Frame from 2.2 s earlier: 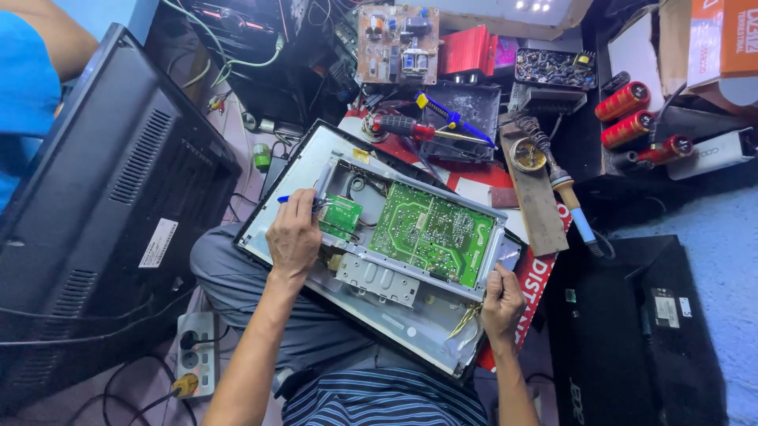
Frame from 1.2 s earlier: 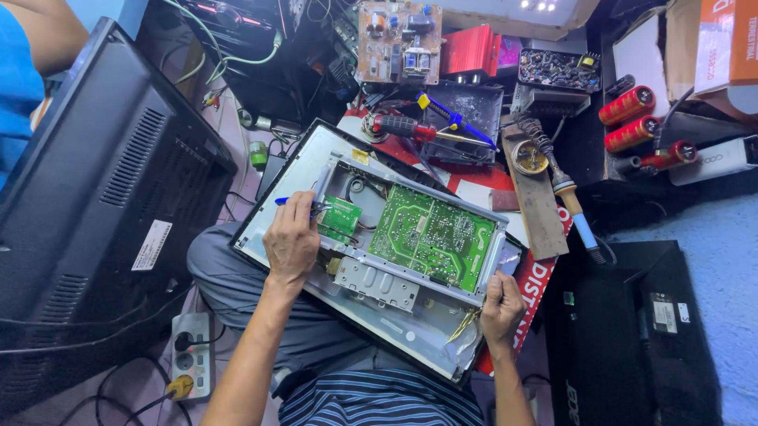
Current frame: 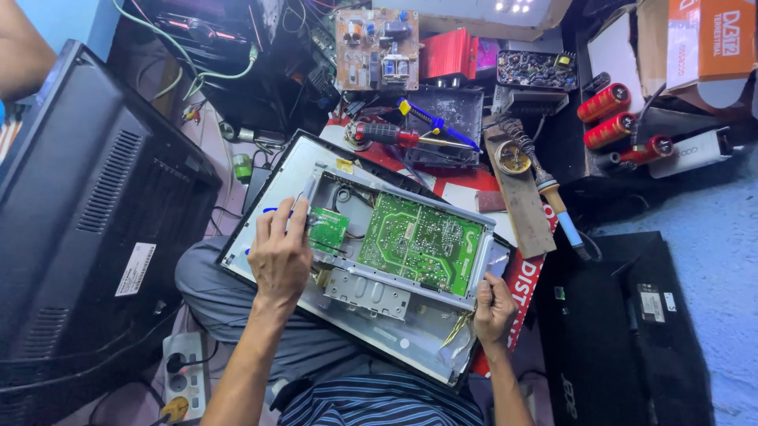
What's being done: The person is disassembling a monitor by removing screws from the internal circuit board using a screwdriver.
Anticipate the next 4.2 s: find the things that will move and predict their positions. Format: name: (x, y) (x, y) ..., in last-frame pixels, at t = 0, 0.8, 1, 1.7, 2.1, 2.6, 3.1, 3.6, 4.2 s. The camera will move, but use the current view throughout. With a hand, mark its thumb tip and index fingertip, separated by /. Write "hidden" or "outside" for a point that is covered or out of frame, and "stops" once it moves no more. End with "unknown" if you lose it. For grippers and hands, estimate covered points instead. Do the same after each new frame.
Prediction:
blue-handled cutting pliers: (282, 221) (355, 267) (371, 275) (291, 260) (260, 256) (287, 221) (295, 220) (290, 233) (293, 230)
left hand: (304, 218)/(304, 199) (362, 243)/(363, 234) (382, 258)/(383, 240) (288, 230)/(306, 214) (268, 222)/(291, 223) (303, 220)/(290, 229) (312, 218)/(300, 218) (307, 231)/(295, 228) (307, 229)/(295, 226)
right hand: (484, 282)/(478, 277) (470, 287)/(482, 273) (469, 287)/(483, 273) (470, 285)/(479, 276) (472, 282)/(476, 278) (471, 281)/(472, 285) (481, 283)/(479, 289) stops

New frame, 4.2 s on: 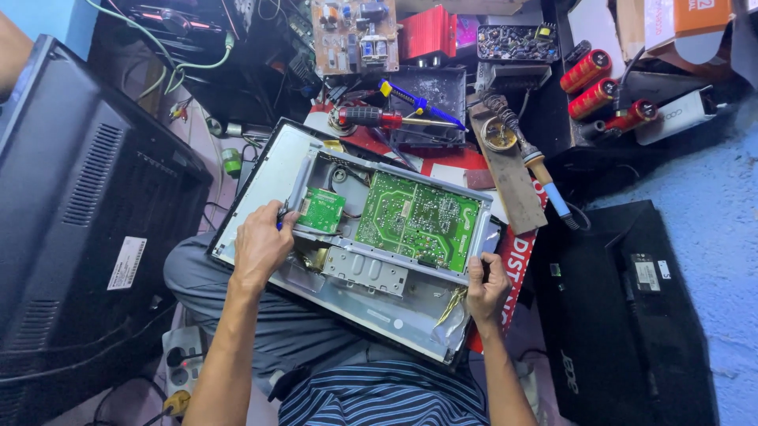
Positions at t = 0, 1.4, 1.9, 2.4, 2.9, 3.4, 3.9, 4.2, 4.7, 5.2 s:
blue-handled cutting pliers: (282, 215) (281, 216) (282, 220) (280, 218) (273, 211) (287, 191) (354, 118) (391, 76) (414, 73) (414, 70)
blue and yellow desoldering pump: (423, 105) (423, 105) (423, 105) (423, 105) (423, 105) (423, 105) (423, 105) (423, 105) (423, 105) (434, 116)
left hand: (296, 213)/(285, 212) (293, 212)/(285, 213) (293, 215)/(286, 213) (295, 212)/(283, 212) (296, 199)/(276, 202) (351, 178)/(326, 166) (392, 135)/(403, 96) (425, 99)/(448, 67) (444, 90)/(446, 83) (435, 100)/(437, 98)
right hand: (473, 256)/(473, 265) (473, 254)/(473, 261) (475, 249)/(492, 243) (341, 204)/(344, 190) (337, 198)/(347, 194) (341, 206)/(346, 193) (350, 204)/(350, 197) (353, 201)/(357, 198) (347, 200)/(354, 195) (343, 200)/(354, 191)

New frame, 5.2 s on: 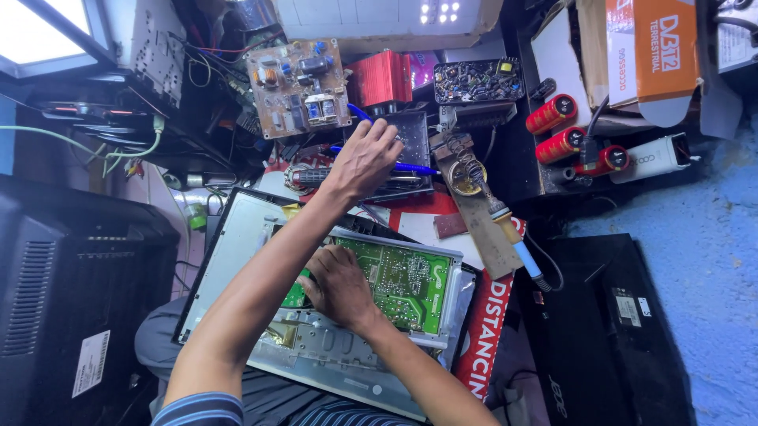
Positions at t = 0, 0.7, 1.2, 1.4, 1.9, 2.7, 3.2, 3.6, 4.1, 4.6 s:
blue-handled cutting pliers: (362, 118) (364, 135) stops
red and black screwdriver: (336, 176) (336, 176) (336, 176) (336, 176) (341, 178) (333, 182) (194, 259) (170, 323) (180, 327) (203, 323)
left hand: (390, 149)/(391, 147) (375, 157)/(376, 155) (347, 158)/(343, 150) (346, 163)/(345, 152) (338, 163)/(322, 151) (329, 191)/(322, 166) (189, 264)/(153, 249) (166, 326)/(134, 320) (184, 317)/(140, 308) (235, 303)/(212, 273)
right hand: (298, 277)/(309, 266) (300, 277)/(310, 268) (299, 278)/(305, 267) (298, 278)/(308, 269) (297, 278)/(306, 269) (296, 278)/(303, 267) (293, 282)/(292, 259) (284, 277)/(269, 262) (269, 275)/(269, 266) (268, 269)/(272, 266)

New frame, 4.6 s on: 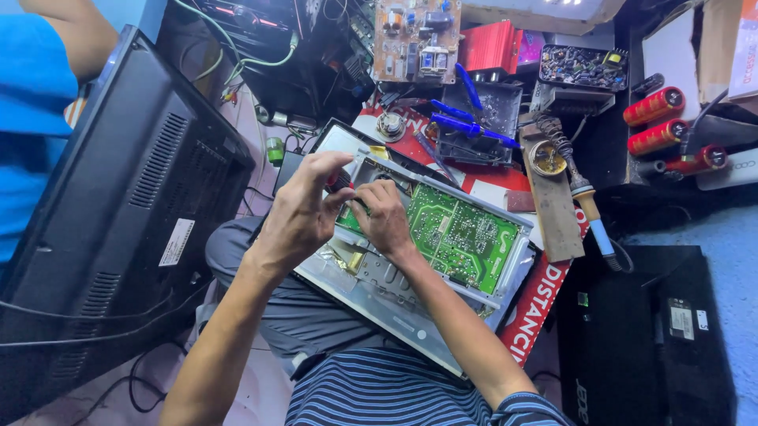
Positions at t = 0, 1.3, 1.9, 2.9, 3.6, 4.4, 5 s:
red and black screwdriver: (339, 186) (332, 171) (334, 173) (336, 166) (334, 164) (351, 180) (363, 172)
left hand: (355, 188)/(351, 151) (341, 180)/(332, 146) (342, 181)/(337, 148) (341, 180)/(344, 141) (343, 181)/(349, 156) (339, 189)/(333, 180) (328, 177)/(321, 186)
right hand: (349, 199)/(353, 198) (367, 201)/(351, 196) (365, 202)/(351, 196) (360, 201)/(355, 195) stops

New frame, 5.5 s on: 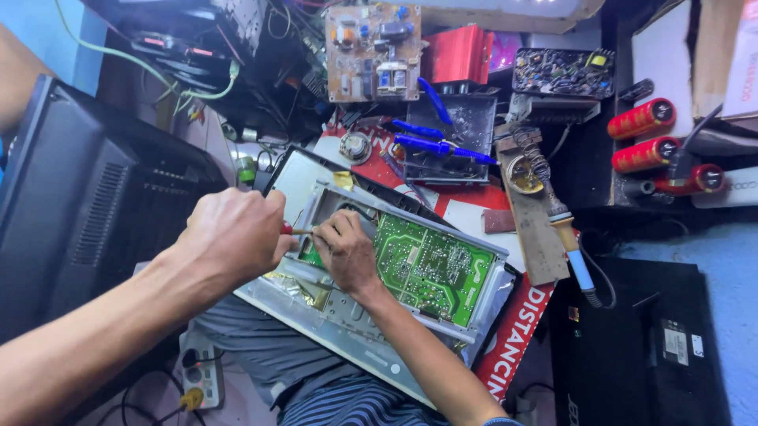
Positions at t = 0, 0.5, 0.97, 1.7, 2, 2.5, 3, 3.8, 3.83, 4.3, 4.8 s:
red and black screwdriver: (285, 228) (274, 241) (270, 239) (260, 241) (257, 243) (262, 245) (259, 243) (258, 245) (260, 242) (260, 242) (266, 246)
left hand: (285, 238)/(258, 224) (276, 252)/(275, 220) (288, 246)/(265, 207) (282, 246)/(240, 211) (265, 243)/(231, 205) (287, 245)/(242, 211) (280, 250)/(241, 206) (279, 251)/(231, 203) (278, 249)/(234, 204) (276, 244)/(238, 204) (296, 252)/(247, 211)

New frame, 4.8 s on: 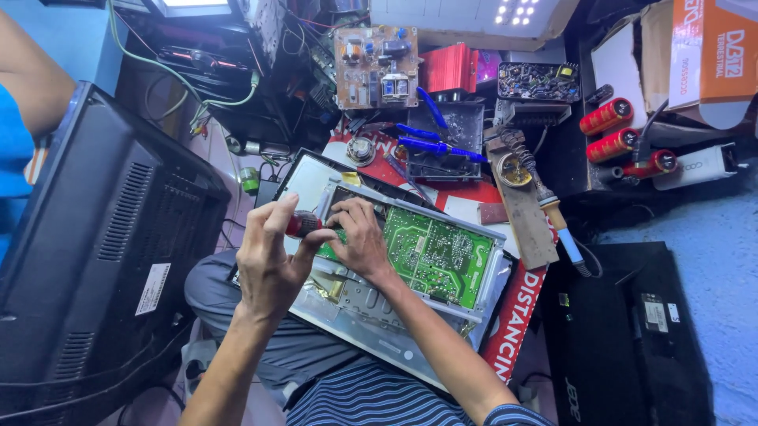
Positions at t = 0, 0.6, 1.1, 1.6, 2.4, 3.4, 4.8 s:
red and black screwdriver: (308, 224) (311, 226) (308, 219) (308, 212) (307, 211) (285, 206) (270, 241)
left hand: (332, 230)/(293, 190) (337, 233)/(294, 205) (316, 220)/(294, 184) (329, 224)/(297, 178) (331, 220)/(294, 172) (279, 202)/(222, 177) (268, 246)/(215, 228)
right hand: (325, 231)/(331, 225) (331, 230)/(331, 225) (326, 227)/(331, 225) (325, 229)/(330, 226) (328, 228)/(330, 223) (345, 209)/(344, 205) (351, 235)/(351, 228)

